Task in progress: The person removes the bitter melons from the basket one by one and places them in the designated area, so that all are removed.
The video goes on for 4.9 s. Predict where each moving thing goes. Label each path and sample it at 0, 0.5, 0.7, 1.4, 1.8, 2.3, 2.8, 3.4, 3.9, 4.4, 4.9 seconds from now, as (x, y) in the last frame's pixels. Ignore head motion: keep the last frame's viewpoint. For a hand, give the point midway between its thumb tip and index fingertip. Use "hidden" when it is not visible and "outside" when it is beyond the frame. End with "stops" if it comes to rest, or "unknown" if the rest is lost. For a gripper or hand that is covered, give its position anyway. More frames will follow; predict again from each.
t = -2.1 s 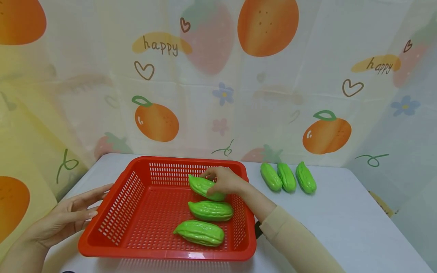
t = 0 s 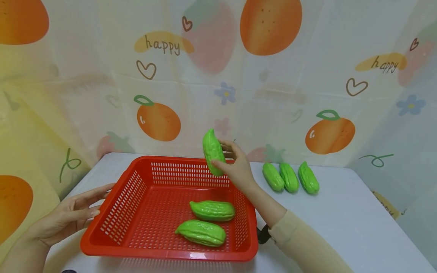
green bitter melon: (214, 153) (219, 153) (222, 153) (235, 159) (241, 160) (252, 165) (261, 170) (268, 178) (274, 186) (278, 197) (282, 207)
right hand: (211, 150) (216, 150) (219, 150) (234, 155) (240, 156) (250, 161) (258, 166) (265, 170) (269, 178) (272, 188) (276, 198)

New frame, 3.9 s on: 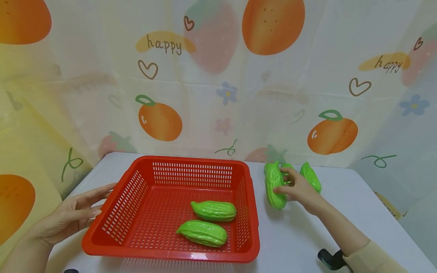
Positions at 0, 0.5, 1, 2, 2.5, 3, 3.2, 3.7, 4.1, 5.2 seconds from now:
green bitter melon: (276, 187) (279, 197) (283, 207) (287, 218) stops
right hand: (271, 179) (273, 188) (277, 198) (281, 208) (282, 208) (281, 208) (281, 208) (282, 208) (282, 207) (284, 197)

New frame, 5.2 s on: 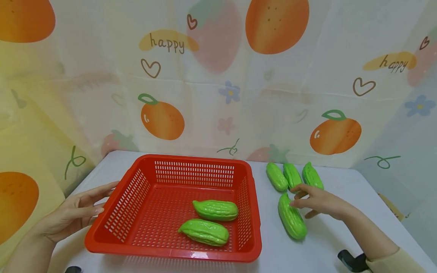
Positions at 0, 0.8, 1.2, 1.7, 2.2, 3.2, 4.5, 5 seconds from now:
right hand: (286, 197) (274, 181) (265, 175) (251, 180) (236, 184) (207, 189) (201, 193) (202, 199)

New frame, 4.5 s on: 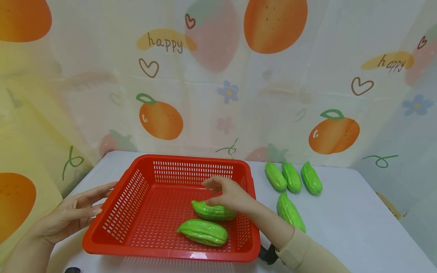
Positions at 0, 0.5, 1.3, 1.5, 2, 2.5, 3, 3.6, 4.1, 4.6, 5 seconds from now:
green bitter melon: (214, 211) (214, 211) (215, 210) (215, 210) (214, 210) (209, 204) (207, 196) (207, 188) (209, 180) (215, 170) (221, 164)
right hand: (199, 193) (201, 199) (207, 208) (208, 210) (208, 210) (204, 202) (202, 193) (202, 184) (205, 176) (210, 167) (217, 161)

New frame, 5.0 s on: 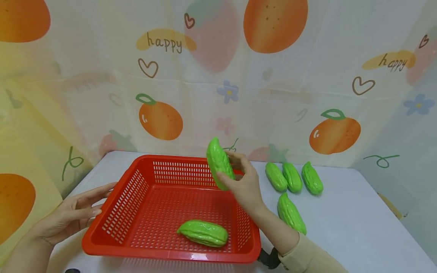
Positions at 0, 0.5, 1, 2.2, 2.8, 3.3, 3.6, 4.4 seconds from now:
green bitter melon: (221, 165) (230, 162) (242, 162) (270, 169) (285, 173) (294, 176) (301, 181) (308, 190)
right hand: (217, 162) (227, 160) (239, 161) (266, 165) (281, 170) (291, 173) (296, 176) (303, 185)

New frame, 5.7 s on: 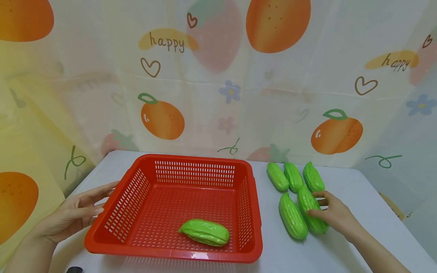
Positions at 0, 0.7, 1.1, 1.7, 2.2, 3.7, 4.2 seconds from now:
right hand: (304, 200) (304, 205) (304, 206) (304, 207) (305, 207) (311, 193) (307, 189)

